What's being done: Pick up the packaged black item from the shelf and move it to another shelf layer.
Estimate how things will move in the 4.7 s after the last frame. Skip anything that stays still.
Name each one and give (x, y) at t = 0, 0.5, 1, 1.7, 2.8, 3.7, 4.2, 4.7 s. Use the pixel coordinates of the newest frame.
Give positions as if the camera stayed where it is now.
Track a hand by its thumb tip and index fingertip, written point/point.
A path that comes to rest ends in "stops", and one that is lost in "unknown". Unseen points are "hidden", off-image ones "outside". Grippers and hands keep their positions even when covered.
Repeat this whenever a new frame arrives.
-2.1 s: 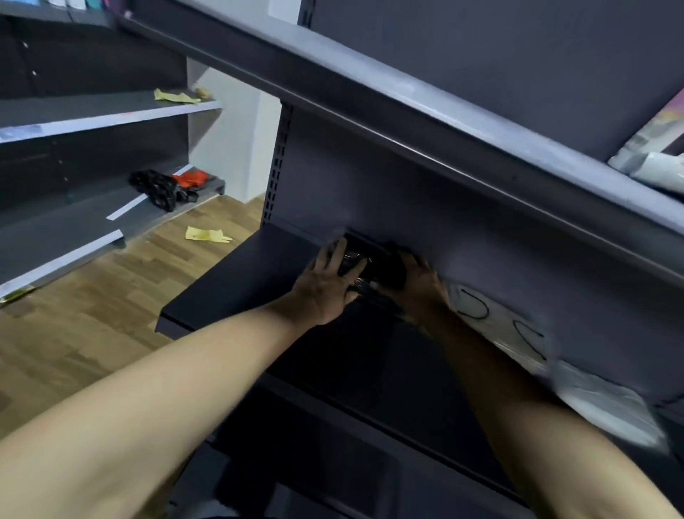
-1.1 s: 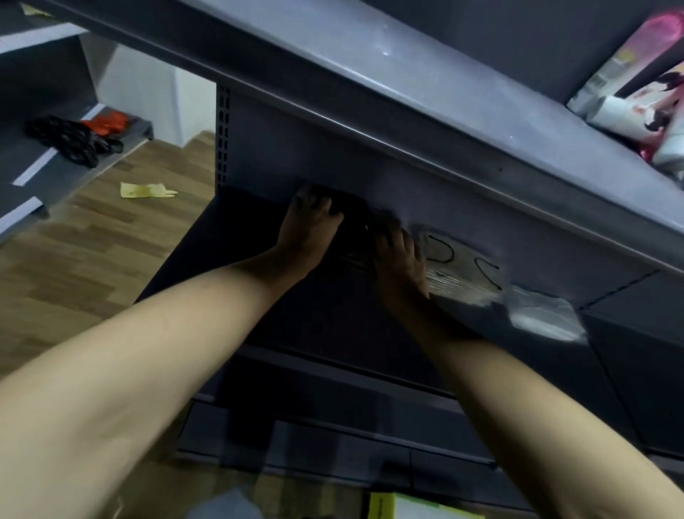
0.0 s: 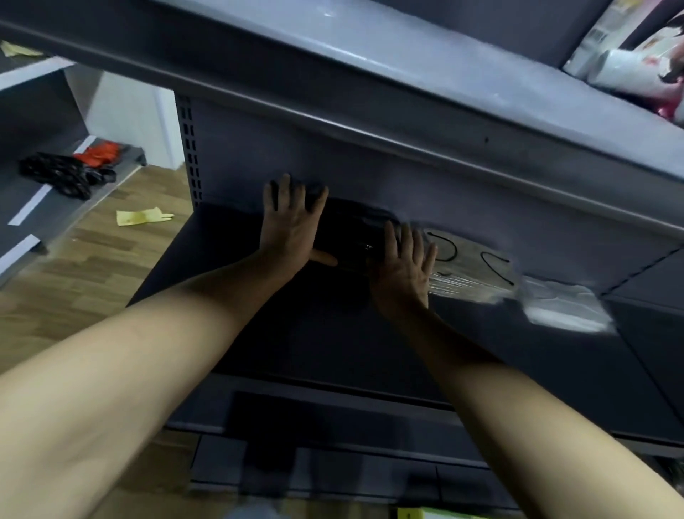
left hand: (335, 265)/(319, 183) (416, 322)/(433, 281) outside outside outside outside outside outside
right hand: (373, 253)/(394, 220) (426, 334)/(444, 291) outside outside outside outside outside outside

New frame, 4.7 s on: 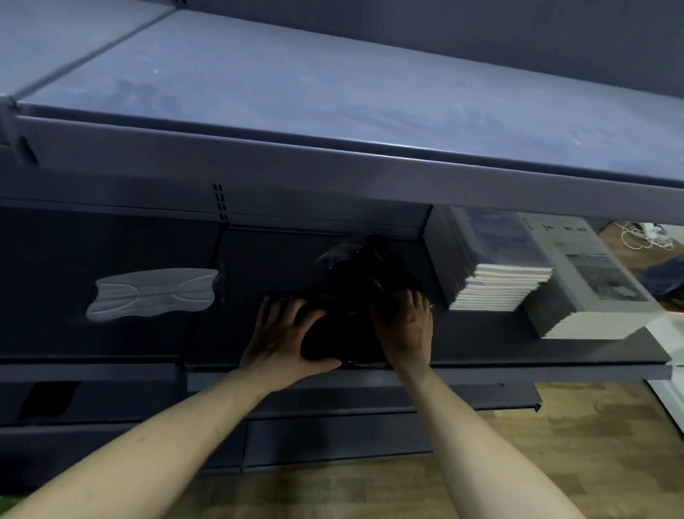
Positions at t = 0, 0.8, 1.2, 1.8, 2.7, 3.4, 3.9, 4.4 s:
pack of black masks: (347, 316) (348, 314) (339, 314) (313, 332) (326, 335) (333, 334) (331, 328) (307, 344)
left hand: (337, 359)/(324, 307) (337, 359)/(325, 306) (319, 351)/(308, 298) (313, 363)/(298, 296) (314, 369)/(308, 295) (310, 371)/(308, 305) (310, 367)/(289, 290) (309, 368)/(298, 322)
right hand: (373, 304)/(395, 297) (365, 301)/(393, 274) (371, 293)/(384, 279) (313, 367)/(336, 299) (329, 364)/(358, 295) (355, 309)/(367, 290) (395, 311)/(388, 289) (306, 385)/(329, 305)

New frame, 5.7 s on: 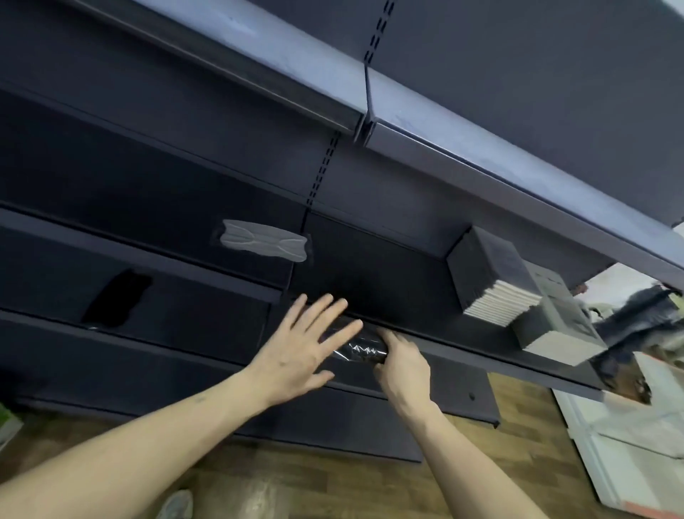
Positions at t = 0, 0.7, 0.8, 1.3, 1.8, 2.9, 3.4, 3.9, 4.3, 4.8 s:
pack of black masks: (358, 345) (113, 406) (20, 425) hidden hidden hidden outside outside outside outside
left hand: (328, 377)/(353, 319) (18, 447)/(53, 367) outside unknown
right hand: (381, 365)/(375, 329) (175, 434)/(132, 380) (98, 442)/(37, 403) unknown

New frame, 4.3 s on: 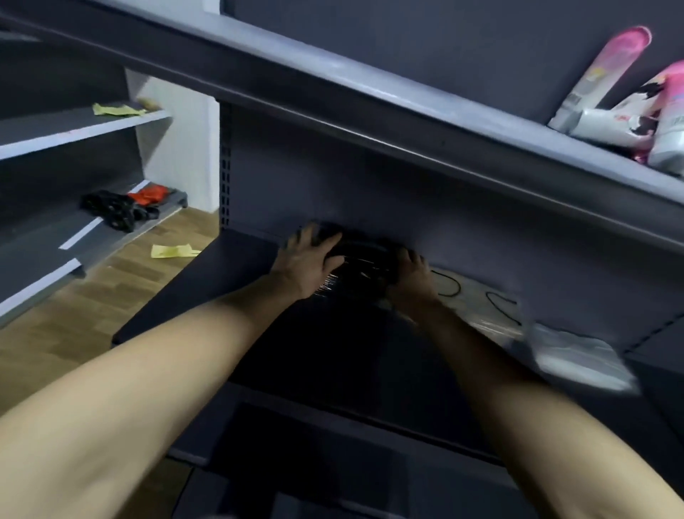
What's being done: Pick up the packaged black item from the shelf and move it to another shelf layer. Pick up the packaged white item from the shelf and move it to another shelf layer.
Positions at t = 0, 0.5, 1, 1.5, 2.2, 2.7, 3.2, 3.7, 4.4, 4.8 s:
pack of black masks: (361, 268) (356, 258) (351, 247) stops
left hand: (340, 258)/(337, 231) (340, 265)/(349, 235) (350, 322)/(369, 287) (567, 508)/(553, 454) outside outside outside outside outside outside
right hand: (375, 280)/(394, 246) (374, 269)/(380, 240) (380, 333)/(384, 294) outside/(630, 509) outside outside outside outside outside outside

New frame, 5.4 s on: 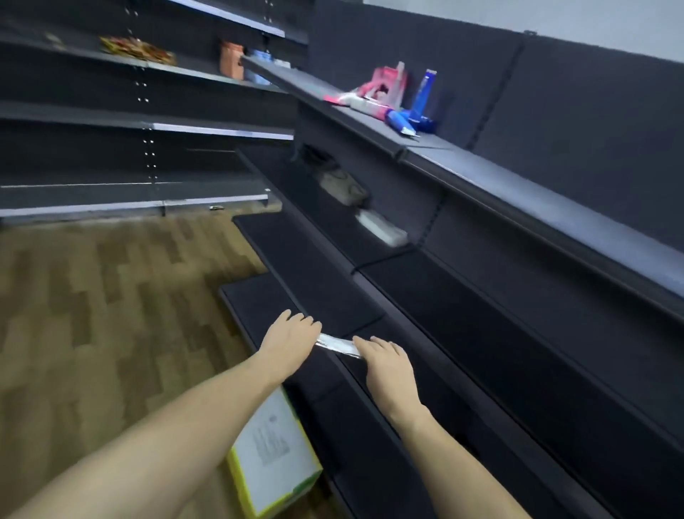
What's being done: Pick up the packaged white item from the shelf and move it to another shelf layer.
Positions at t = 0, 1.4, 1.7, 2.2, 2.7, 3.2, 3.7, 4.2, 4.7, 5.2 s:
wrapped white mask: (338, 345) (375, 214) (377, 219) (378, 219) (378, 219) (378, 219) (380, 223) (376, 224) (389, 214) (386, 217)
left hand: (299, 339)/(309, 332) (330, 222)/(338, 213) (332, 221)/(342, 215) (339, 220)/(348, 213) (326, 228)/(338, 219) (338, 225)/(347, 214) (371, 209)/(365, 205) (365, 213)/(365, 209) (369, 206)/(375, 188) (371, 211)/(377, 187)
right hand: (376, 362)/(358, 345) (391, 236)/(397, 221) (392, 234)/(403, 219) (389, 240)/(405, 242) (352, 234)/(370, 234) (359, 233)/(378, 235) (392, 224)/(411, 236) (377, 231)/(393, 228) (389, 223)/(415, 224) (387, 222)/(413, 214)

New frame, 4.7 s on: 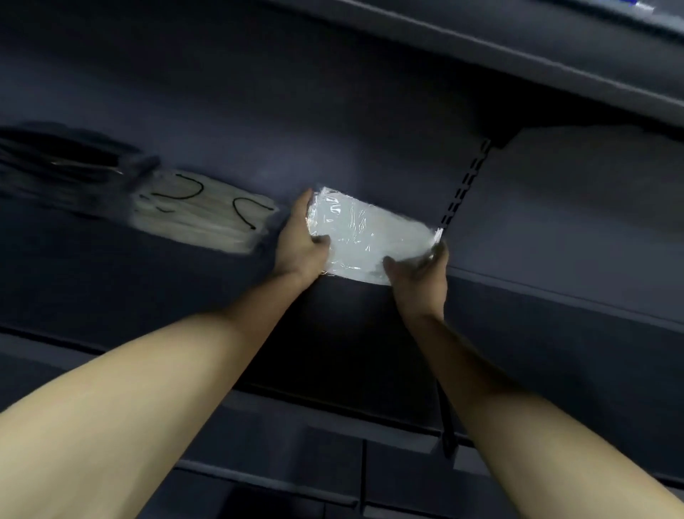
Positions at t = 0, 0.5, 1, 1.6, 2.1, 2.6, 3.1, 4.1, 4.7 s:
wrapped white mask: (372, 240) (371, 249) (367, 240) (363, 244) (363, 247) (367, 249) (369, 247) (358, 254) (360, 257)
stack of wrapped white masks: (372, 244) (371, 253) (367, 243) (363, 248) (363, 252) (367, 255) (369, 252) (358, 259) (360, 263)
left hand: (321, 240)/(308, 192) (330, 249)/(323, 192) (346, 249)/(320, 190) (371, 266)/(342, 211) (363, 262)/(316, 198) (362, 269)/(326, 210) (362, 270)/(329, 212) (361, 278)/(313, 226) (346, 272)/(331, 237)
right hand: (389, 261)/(434, 240) (377, 258)/(426, 223) (373, 253)/(447, 227) (372, 252)/(409, 226) (379, 255)/(436, 241) (375, 257)/(421, 249) (369, 264)/(426, 239) (362, 268)/(410, 238) (373, 279)/(389, 257)

